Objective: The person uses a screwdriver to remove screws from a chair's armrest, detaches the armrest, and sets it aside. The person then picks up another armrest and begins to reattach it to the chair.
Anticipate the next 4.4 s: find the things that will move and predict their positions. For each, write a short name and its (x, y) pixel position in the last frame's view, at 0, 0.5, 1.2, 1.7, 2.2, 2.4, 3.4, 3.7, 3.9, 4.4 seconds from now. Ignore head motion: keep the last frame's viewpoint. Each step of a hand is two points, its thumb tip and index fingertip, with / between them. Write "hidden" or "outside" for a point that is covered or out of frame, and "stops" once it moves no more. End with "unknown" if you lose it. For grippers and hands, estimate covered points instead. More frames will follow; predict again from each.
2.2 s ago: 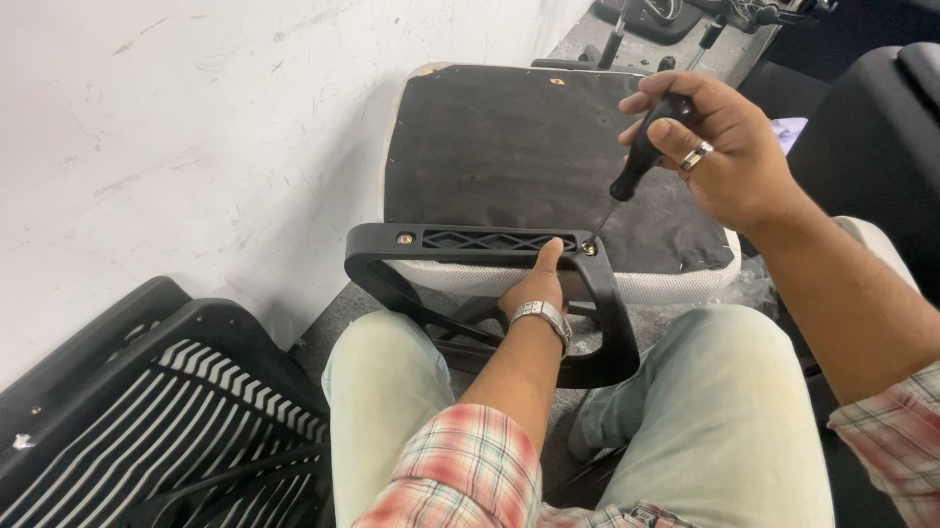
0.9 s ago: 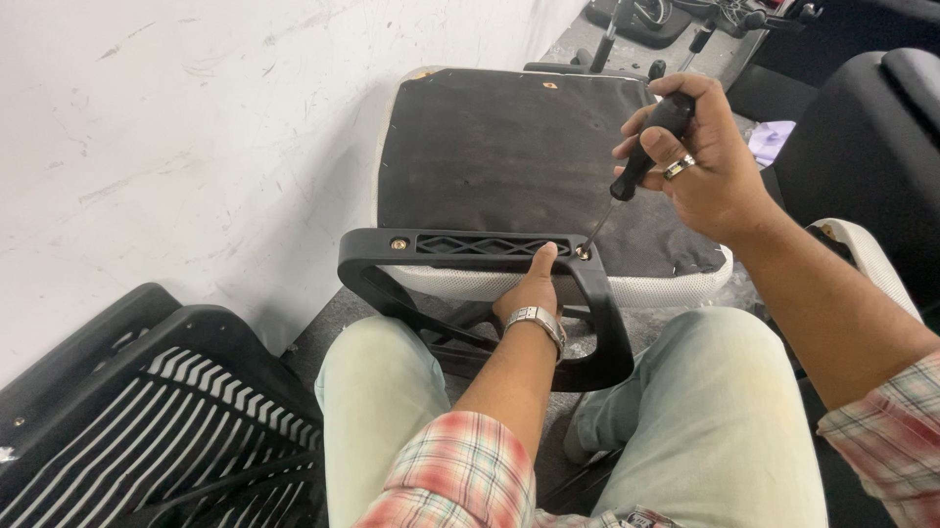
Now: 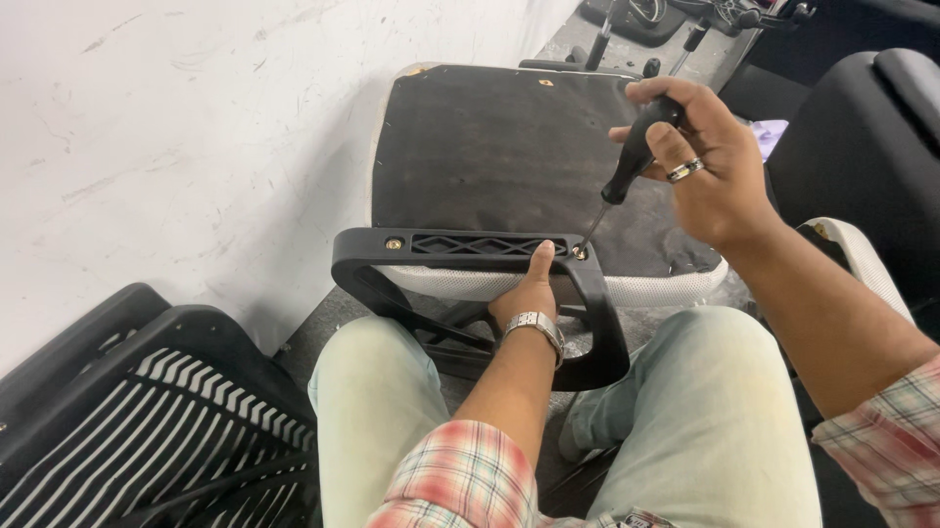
left hand: (550, 235)/(514, 282) (548, 243)/(516, 281) (549, 241)/(526, 286) (545, 242)/(509, 285) (550, 240)/(529, 283) (542, 239)/(493, 295) (520, 241)/(490, 290) (523, 241)/(486, 300) (500, 239)/(455, 296) (474, 241)/(450, 280)
right hand: (651, 129)/(640, 97) (638, 118)/(667, 95) (667, 118)/(641, 91) (637, 113)/(647, 91) (633, 92)/(626, 97) (667, 77)/(642, 111) (654, 54)/(633, 102) (618, 100)/(619, 129) (640, 103)/(642, 130) (620, 107)/(640, 136)

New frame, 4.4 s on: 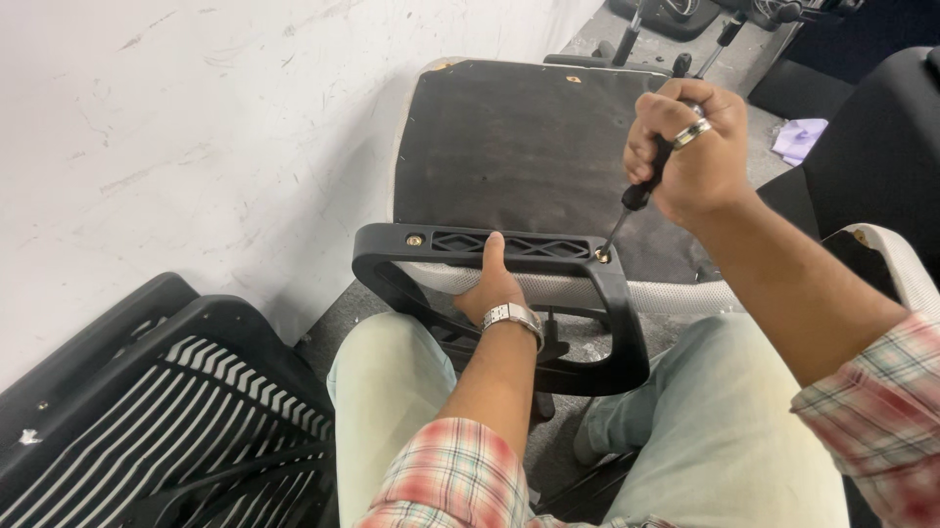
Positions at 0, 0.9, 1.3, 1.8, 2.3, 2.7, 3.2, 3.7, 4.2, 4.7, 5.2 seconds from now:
right hand: (651, 103)/(671, 134) (680, 114)/(679, 146) (683, 102)/(702, 140) (652, 92)/(661, 116) (678, 68)/(673, 98) (674, 102)/(680, 132) (683, 89)/(694, 129) (671, 88)/(676, 116) (678, 67)/(664, 99) (677, 91)/(685, 137) (675, 96)/(684, 137)

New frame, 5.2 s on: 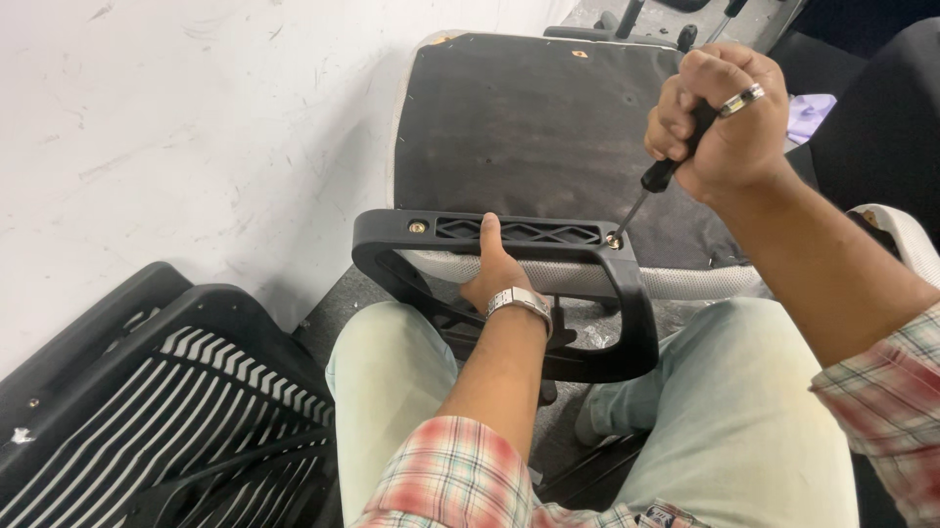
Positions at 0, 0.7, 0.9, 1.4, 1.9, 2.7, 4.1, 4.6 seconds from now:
black-handled screwdriver: (667, 163) (665, 165) (669, 160) (688, 122) (593, 127) (510, 151) (502, 154) (491, 151)
black plastic loop armrest: (515, 238) (520, 242) (520, 238) (533, 226) (557, 221) (570, 227) (583, 233) (583, 232)
chair seat with black underside and white mesh edge: (573, 154) (573, 154) (573, 154) (585, 144) (595, 134) (586, 139) stops
left hand: (490, 216)/(480, 269) (494, 221)/(481, 275) (497, 218)/(481, 276) (513, 205)/(495, 265) (525, 224)/(479, 263) (442, 205)/(467, 224) (454, 216)/(479, 236) (455, 216)/(483, 236)
right hand: (695, 68)/(703, 112) (703, 45)/(690, 78) (703, 39)/(701, 78) (761, 18)/(750, 69) (660, 12)/(640, 55) (538, 73)/(536, 85) (512, 72)/(506, 82) (520, 70)/(484, 54)

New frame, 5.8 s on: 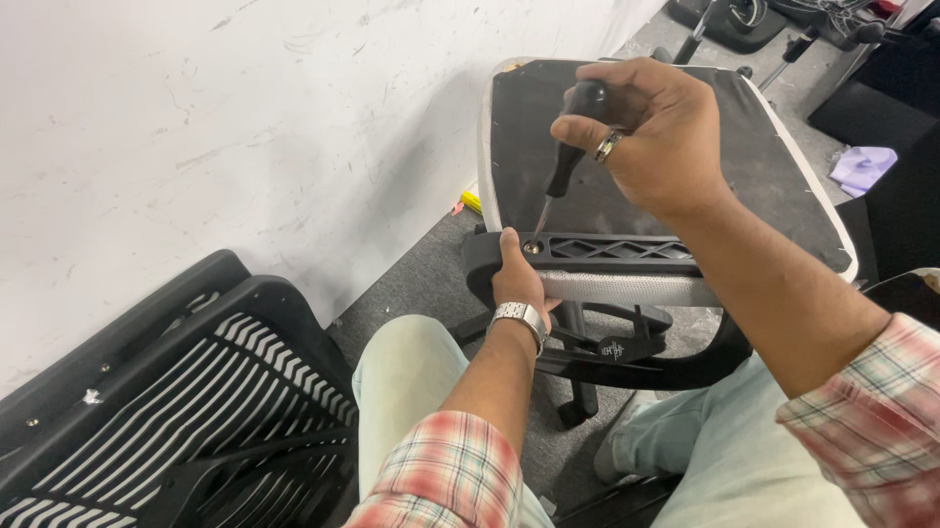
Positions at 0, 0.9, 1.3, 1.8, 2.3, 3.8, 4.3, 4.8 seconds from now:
black-handled screwdriver: (562, 172) (561, 172) (562, 175) (568, 169) (578, 175) (576, 173) (583, 179) (561, 181)
right hand: (561, 131)/(580, 85) (552, 130)/(568, 86) (552, 145)/(547, 107) (560, 120)/(565, 90) (569, 121)/(577, 124) (579, 71)/(598, 107) (615, 57)/(598, 93) (562, 110)/(579, 131)

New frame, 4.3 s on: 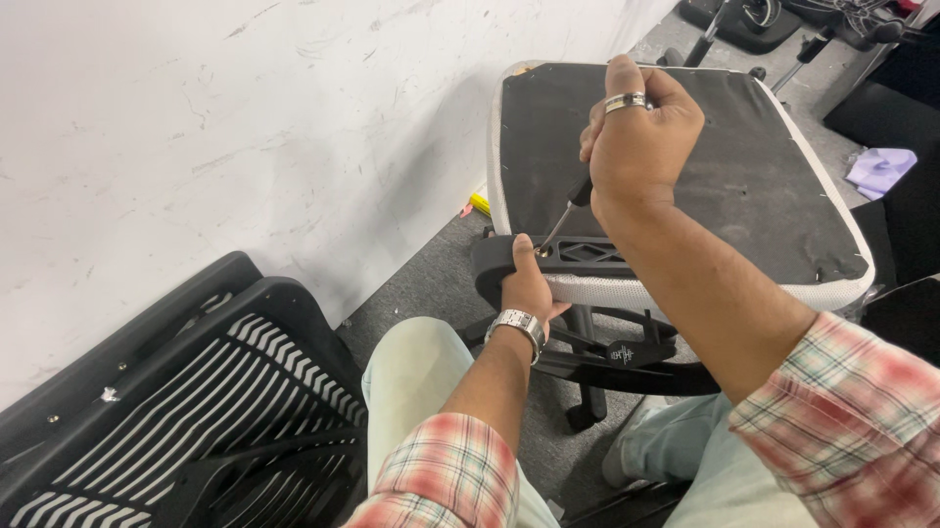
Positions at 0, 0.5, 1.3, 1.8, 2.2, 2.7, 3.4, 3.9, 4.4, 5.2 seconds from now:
black-handled screwdriver: (590, 179) (569, 181) (573, 179) (568, 177) (579, 177) (579, 177) (568, 177) (574, 180) (581, 182) (585, 199)
right hand: (623, 57)/(605, 93) (570, 110)/(586, 131) (588, 65)/(588, 103) (581, 80)/(578, 114) (582, 83)/(598, 112) (595, 66)/(599, 104) (575, 62)/(561, 99) (574, 84)/(582, 125) (587, 99)/(606, 130) (590, 133)/(610, 158)

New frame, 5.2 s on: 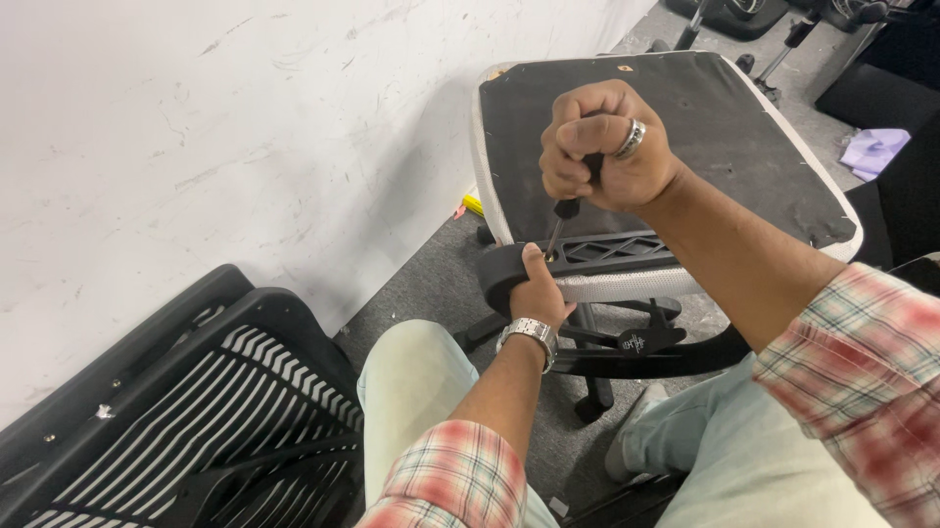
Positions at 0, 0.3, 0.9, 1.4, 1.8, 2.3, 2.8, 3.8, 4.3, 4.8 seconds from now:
black-handled screwdriver: (571, 195) (568, 198) (578, 177) (576, 183) (612, 168) (754, 353) (760, 332) (840, 272) (873, 267) (808, 298)
black plastic loop armrest: (637, 251) (638, 249) (640, 248) (636, 247) (637, 248) (652, 250) (688, 245) (767, 214) (793, 211) (793, 169)
chair seat with black underside and white mesh edge: (656, 163) (656, 163) (656, 163) (656, 163) (656, 163) (654, 151) (627, 152) (631, 151) (639, 172) (645, 175)
left hand: (529, 243)/(544, 257) (529, 242)/(544, 256) (532, 238)/(549, 258) (528, 239)/(542, 256) (529, 241)/(528, 254) (541, 256)/(582, 290) (613, 284)/(656, 318) (541, 144)/(525, 144) (536, 199)/(516, 222) (568, 225)/(543, 246)
right hand: (572, 130)/(593, 153) (565, 144)/(588, 165) (569, 39)/(584, 100) (557, 92)/(597, 136) (631, 47)/(645, 98) (638, 273)/(663, 312) (658, 246)/(699, 285) (746, 234)/(768, 238) (780, 235)/(787, 208) (705, 226)/(719, 247)

